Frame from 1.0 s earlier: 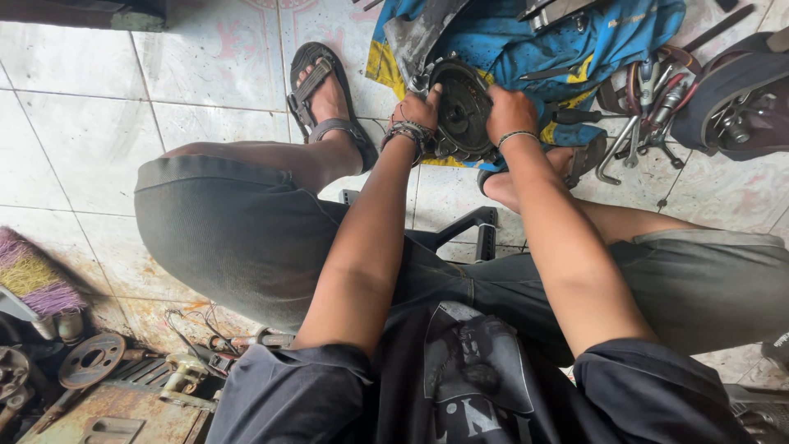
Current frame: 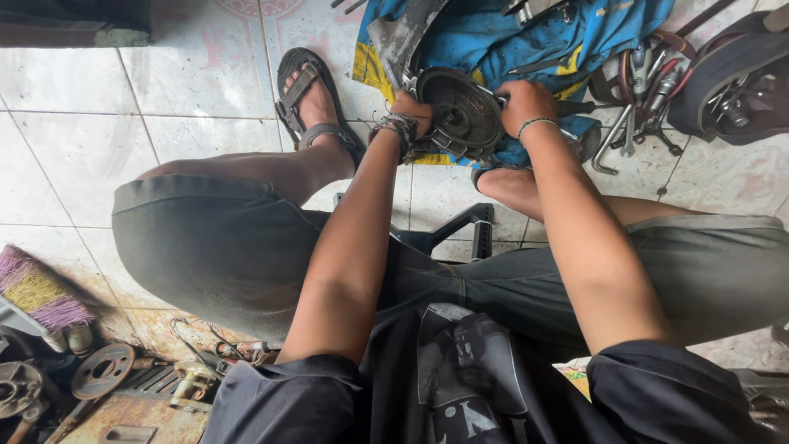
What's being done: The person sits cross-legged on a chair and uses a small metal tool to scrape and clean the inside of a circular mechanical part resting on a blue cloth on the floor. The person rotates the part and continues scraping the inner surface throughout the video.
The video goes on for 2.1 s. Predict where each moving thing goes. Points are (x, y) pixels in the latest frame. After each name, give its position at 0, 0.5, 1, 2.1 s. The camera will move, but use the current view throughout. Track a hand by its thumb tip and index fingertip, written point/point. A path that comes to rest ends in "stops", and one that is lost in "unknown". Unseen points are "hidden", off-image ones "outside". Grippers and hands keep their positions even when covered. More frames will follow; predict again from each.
round dark metal housing: (459, 116) (453, 117) (484, 140) (477, 148)
thin metal scraping tool: (530, 111) (526, 111) (560, 133) (542, 132)
left hand: (435, 106)/(410, 102) (431, 129)/(412, 116) (453, 141)/(440, 140) (450, 137)/(447, 146)
right hand: (513, 104)/(494, 95) (500, 97)/(489, 94) (533, 119)/(524, 118) (517, 127)/(507, 122)

